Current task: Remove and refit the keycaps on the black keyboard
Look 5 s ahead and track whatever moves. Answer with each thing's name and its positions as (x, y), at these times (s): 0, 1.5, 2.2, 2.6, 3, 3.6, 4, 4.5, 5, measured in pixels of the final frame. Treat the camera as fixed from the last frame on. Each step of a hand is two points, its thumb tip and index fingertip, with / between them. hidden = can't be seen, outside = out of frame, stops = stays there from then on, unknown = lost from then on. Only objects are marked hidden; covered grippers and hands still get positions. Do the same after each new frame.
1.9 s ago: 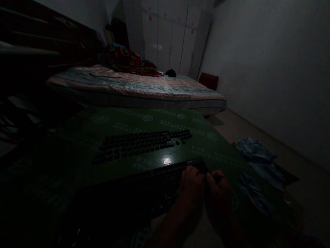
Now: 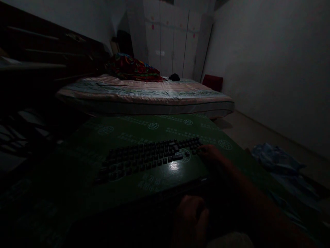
thin dark prying tool: hidden (241, 173) (235, 199) (229, 194) (235, 197) (233, 194) (233, 193) (235, 192) (236, 194)
left hand: (203, 211)/(208, 213) (205, 209)/(208, 209) (205, 207)/(208, 207) (205, 207)/(208, 206) (205, 207)/(207, 203) (207, 208)/(208, 205) (220, 206)/(222, 202) (229, 206)/(228, 199) (229, 202)/(228, 198)
right hand: (200, 154)/(197, 152) (242, 168)/(237, 176) (236, 197)/(242, 208) (229, 194)/(237, 202) (237, 194)/(243, 205) (235, 197)/(234, 200) (234, 193)/(235, 201) (235, 192)/(236, 200) (232, 192)/(232, 199)

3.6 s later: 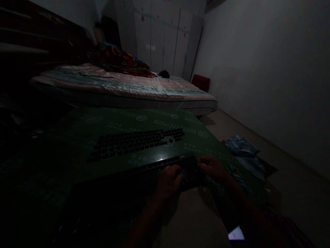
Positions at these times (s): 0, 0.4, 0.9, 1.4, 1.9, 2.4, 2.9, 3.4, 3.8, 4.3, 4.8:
thin dark prying tool: (199, 164) (200, 164) (201, 164) (202, 165) (207, 167) (204, 164) hidden hidden hidden hidden hidden
small black keycap: hidden hidden hidden hidden hidden (196, 166) (188, 159) (184, 151) (182, 138) stops
left hand: (180, 175)/(181, 174) (190, 173)/(192, 172) (197, 174)/(197, 171) (197, 172)/(197, 170) (198, 173)/(198, 169) (192, 169)/(197, 164) (189, 164)/(187, 161) (186, 160)/(183, 159) (188, 164)/(187, 164) (189, 166)/(188, 165) (189, 167)/(189, 166)
right hand: (199, 165)/(200, 168) (200, 164)/(201, 169) (201, 164)/(201, 169) (199, 164)/(199, 169) (204, 163)/(203, 170) (202, 161)/(202, 167) (193, 166)/(186, 161) (188, 153)/(185, 152) (185, 140)/(182, 140) stops

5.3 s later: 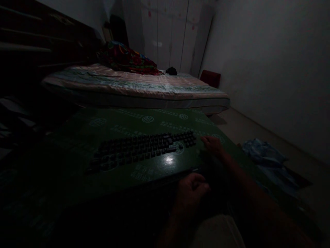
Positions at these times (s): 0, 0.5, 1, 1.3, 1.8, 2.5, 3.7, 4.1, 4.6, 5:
thin dark prying tool: hidden (232, 176) (229, 191) (226, 188) (225, 184) (226, 185) (239, 189) (236, 192) (230, 184) (234, 188)
left hand: (208, 186)/(207, 183) (209, 187)/(208, 183) (210, 187)/(210, 185) (210, 187)/(210, 184) (210, 188)/(211, 185) (218, 198)/(221, 190) (227, 198)/(228, 189) (223, 199)/(225, 188) stops
right hand: (202, 138)/(200, 144) (234, 168)/(229, 177) (231, 188)/(235, 197) (229, 190)/(231, 196) (226, 188)/(229, 194) (222, 181)/(222, 189) (238, 177)/(232, 185) (234, 180)/(229, 190) (226, 181)/(224, 187) (230, 178)/(231, 192)

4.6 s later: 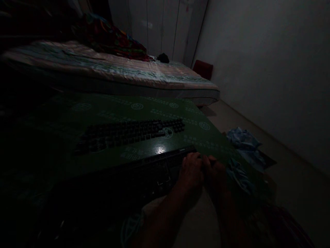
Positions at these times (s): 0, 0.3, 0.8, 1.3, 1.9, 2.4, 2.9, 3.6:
thin dark prying tool: (208, 161) (211, 164) (212, 164) (208, 163) (210, 164) (213, 164) (215, 164) (202, 159)
left hand: (202, 171)/(205, 162) (202, 173)/(204, 163) (202, 173)/(205, 163) (201, 173)/(205, 163) (202, 174)/(203, 163) (205, 172)/(204, 166) (201, 160)/(204, 158) (198, 153)/(199, 154)

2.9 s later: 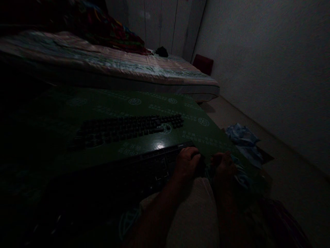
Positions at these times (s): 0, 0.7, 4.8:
thin dark prying tool: (213, 160) (201, 154) (205, 138)
long black keycap: hidden (196, 154) (186, 132)
left hand: (199, 156)/(202, 154) (197, 149)/(198, 150) unknown
right hand: (227, 153)/(214, 158) (197, 158)/(196, 153) (212, 129)/(201, 139)

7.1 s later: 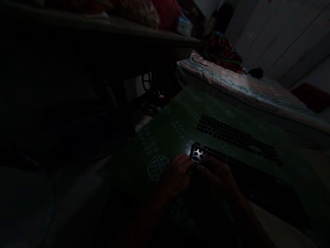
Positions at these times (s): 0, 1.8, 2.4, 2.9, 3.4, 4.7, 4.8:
thin dark prying tool: (197, 164) (198, 148) (201, 148) (200, 153) (204, 156) (213, 151) (212, 151)
wide black keycap: hidden hidden hidden hidden (191, 164) (187, 135) (188, 134)
right hand: (198, 166)/(198, 166) (191, 153)/(194, 154) (194, 152)/(195, 153) (196, 155)/(195, 157) (200, 156)/(198, 161) (207, 147)/(203, 155) (207, 147)/(203, 155)

